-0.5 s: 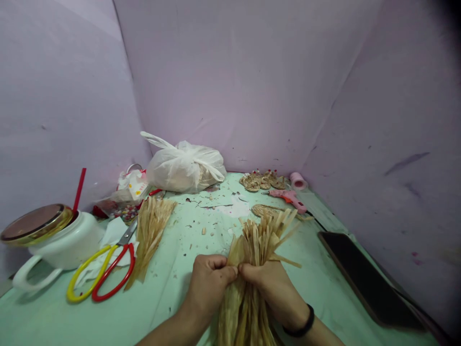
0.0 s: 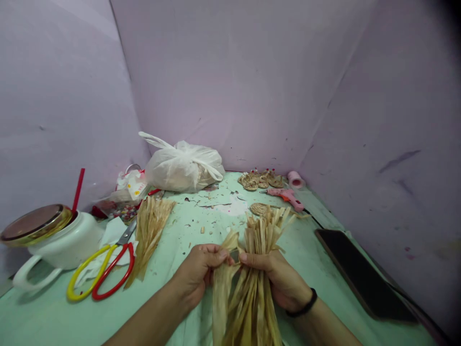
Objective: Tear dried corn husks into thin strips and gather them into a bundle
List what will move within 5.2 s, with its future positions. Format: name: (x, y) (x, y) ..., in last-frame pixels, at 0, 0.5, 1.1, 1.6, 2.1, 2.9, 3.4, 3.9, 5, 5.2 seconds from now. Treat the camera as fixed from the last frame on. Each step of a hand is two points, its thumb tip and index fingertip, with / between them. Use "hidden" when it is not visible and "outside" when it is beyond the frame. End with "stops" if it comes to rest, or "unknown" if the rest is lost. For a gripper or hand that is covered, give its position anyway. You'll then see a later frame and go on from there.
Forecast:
bundle of thin corn husk strips: (258, 279) (292, 266) (254, 281) (253, 284) (250, 284) (257, 278) (260, 276) (247, 274) (261, 273) (258, 273)
dried corn husk: (223, 274) (186, 243) (229, 273) (234, 278) (234, 276) (193, 236) (153, 214) hidden hidden hidden
left hand: (232, 254)/(229, 261) (202, 230)/(196, 235) (240, 260)/(239, 275) (237, 270)/(232, 278) (234, 267)/(232, 283) (199, 227)/(197, 230) (164, 212)/(167, 211) (239, 257)/(230, 281) unknown
right hand: (241, 257)/(238, 254) (279, 235)/(280, 232) (237, 259)/(237, 269) (238, 266)/(237, 262) (240, 264)/(239, 260) (240, 253)/(245, 255) (245, 255)/(246, 251) (235, 250)/(223, 255) (239, 250)/(247, 260) (240, 247)/(239, 246)

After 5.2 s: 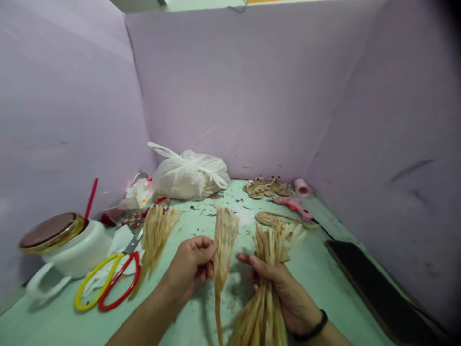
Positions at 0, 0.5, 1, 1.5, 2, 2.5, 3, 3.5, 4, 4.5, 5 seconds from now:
bundle of thin corn husk strips: (267, 288) (267, 294) (265, 297) (262, 299) (263, 300) (264, 297) (268, 291) (320, 282) (263, 298) (259, 301) (265, 294)
dried corn husk: (223, 255) (236, 275) (228, 276) (227, 277) (228, 282) (227, 274) (219, 269) (191, 252) (230, 281) (232, 285) (228, 276)
left hand: (221, 246)/(215, 254) (230, 259)/(237, 264) (244, 268)/(242, 273) (244, 271)/(242, 269) (247, 278)/(243, 278) (242, 267)/(244, 270) (233, 258)/(235, 260) (207, 242)/(206, 239) (247, 277)/(249, 274) (244, 279)/(239, 290) (239, 265)/(235, 270)
right hand: (248, 259)/(247, 258) (245, 273)/(247, 267) (242, 278)/(245, 275) (239, 275)/(241, 275) (239, 277)/(244, 273) (243, 270)/(249, 279) (255, 266)/(249, 250) (308, 251)/(288, 227) (243, 274)/(244, 267) (242, 279)/(244, 273) (248, 273)/(247, 268)

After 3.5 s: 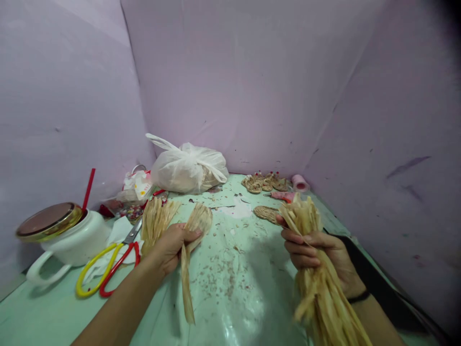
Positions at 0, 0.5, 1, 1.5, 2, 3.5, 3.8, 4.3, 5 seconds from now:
bundle of thin corn husk strips: (314, 269) (259, 284) (256, 287) (261, 281) (300, 270) (261, 272) (259, 290) (286, 256) (274, 269)
dried corn husk: (189, 242) (228, 269) (229, 273) (226, 264) (185, 237) (223, 260) (225, 270) (172, 223) (199, 247)
left hand: (205, 232)/(204, 229) (245, 265)/(246, 263) (241, 267)/(236, 278) (236, 254)/(233, 259) (198, 226)/(198, 227) (232, 252)/(238, 259) (237, 263)/(238, 265) (176, 217)/(177, 213) (212, 235)/(211, 234)
right hand: (304, 241)/(285, 219) (240, 262)/(241, 256) (239, 267)/(241, 261) (245, 262)/(244, 257) (286, 243)/(283, 234) (246, 267)/(241, 268) (243, 262)/(239, 258) (283, 244)/(273, 231) (265, 245)/(256, 237)

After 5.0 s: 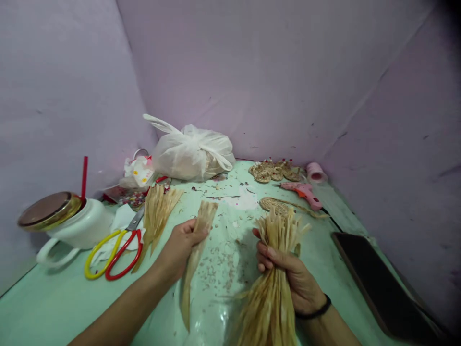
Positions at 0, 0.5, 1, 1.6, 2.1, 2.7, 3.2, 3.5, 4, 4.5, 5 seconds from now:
bundle of thin corn husk strips: (276, 277) (260, 301) (267, 297) (260, 302) (271, 291) (323, 290) (265, 288) (260, 292) stops
dried corn husk: (197, 244) (229, 271) (237, 273) (235, 276) (230, 270) (182, 228) (223, 257) (231, 270) (234, 275) (236, 275) (232, 270)
left hand: (211, 233)/(210, 230) (249, 274)/(242, 259) (250, 271)/(246, 279) (249, 272)/(243, 276) (238, 255)/(231, 263) (195, 212)/(188, 218) (232, 256)/(236, 252) (245, 270)/(248, 273) (244, 272)/(231, 278) (239, 272)/(235, 278) (243, 260)/(234, 266)
right hand: (267, 251)/(258, 237) (243, 269)/(244, 258) (245, 269)/(252, 278) (241, 276)/(240, 259) (261, 269)/(264, 257) (312, 260)/(309, 246) (248, 263)/(249, 249) (246, 262)/(245, 259) (240, 273)/(246, 273) (242, 272)/(241, 259) (244, 265)/(243, 260)

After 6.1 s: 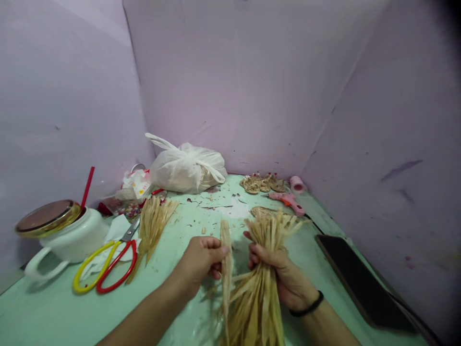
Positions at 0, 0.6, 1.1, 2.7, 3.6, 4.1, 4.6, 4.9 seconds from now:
bundle of thin corn husk strips: (264, 277) (252, 285) (254, 283) (260, 275) (262, 272) (263, 270) (258, 281) (257, 280)
dried corn husk: (226, 259) (232, 272) (230, 272) hidden hidden hidden hidden hidden
broad dried corn husk: hidden hidden hidden hidden (208, 221) (240, 251) (234, 259) (230, 260)
short dried corn husk: hidden hidden hidden hidden (199, 221) (210, 232) (216, 261) (219, 243)
left hand: (233, 247)/(226, 256) (235, 268)/(234, 280) (235, 261)/(235, 270) (208, 237)/(208, 246) (202, 215)/(194, 224) (212, 226)/(209, 233) (237, 255)/(236, 263) (238, 257)/(240, 245)
right hand: (256, 247)/(251, 238) (236, 265)/(243, 271) (239, 263)/(242, 266) (247, 251)/(246, 254) unknown

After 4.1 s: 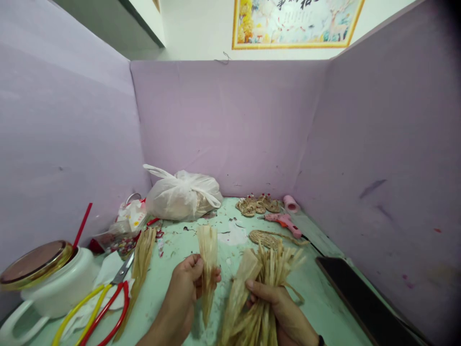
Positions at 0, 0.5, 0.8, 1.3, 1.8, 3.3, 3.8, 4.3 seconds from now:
bundle of thin corn husk strips: (267, 308) (262, 322) (260, 320) (261, 322) (259, 328) (267, 315) (281, 308) (257, 326)
broad dried corn husk: (241, 286) (234, 297) (231, 298) (224, 299) (229, 304) (221, 295) (191, 273) (230, 305)
short dried corn husk: (208, 266) (216, 300) (218, 279) (207, 270) (211, 273) (202, 276) (182, 252) (213, 277)
left hand: (210, 260)/(207, 267) (238, 291)/(237, 302) (238, 294)/(240, 278) (232, 278)/(232, 278) (236, 284)/(237, 287) (219, 276)/(214, 275) (204, 260)/(198, 262) (240, 297)/(232, 303)
right hand: (247, 283)/(254, 301) (243, 296)/(251, 311) (241, 295)/(250, 308) (242, 290)/(249, 299) (240, 303)/(248, 306) (258, 289)/(257, 277) (263, 281)/(260, 278) (238, 301)/(245, 314)

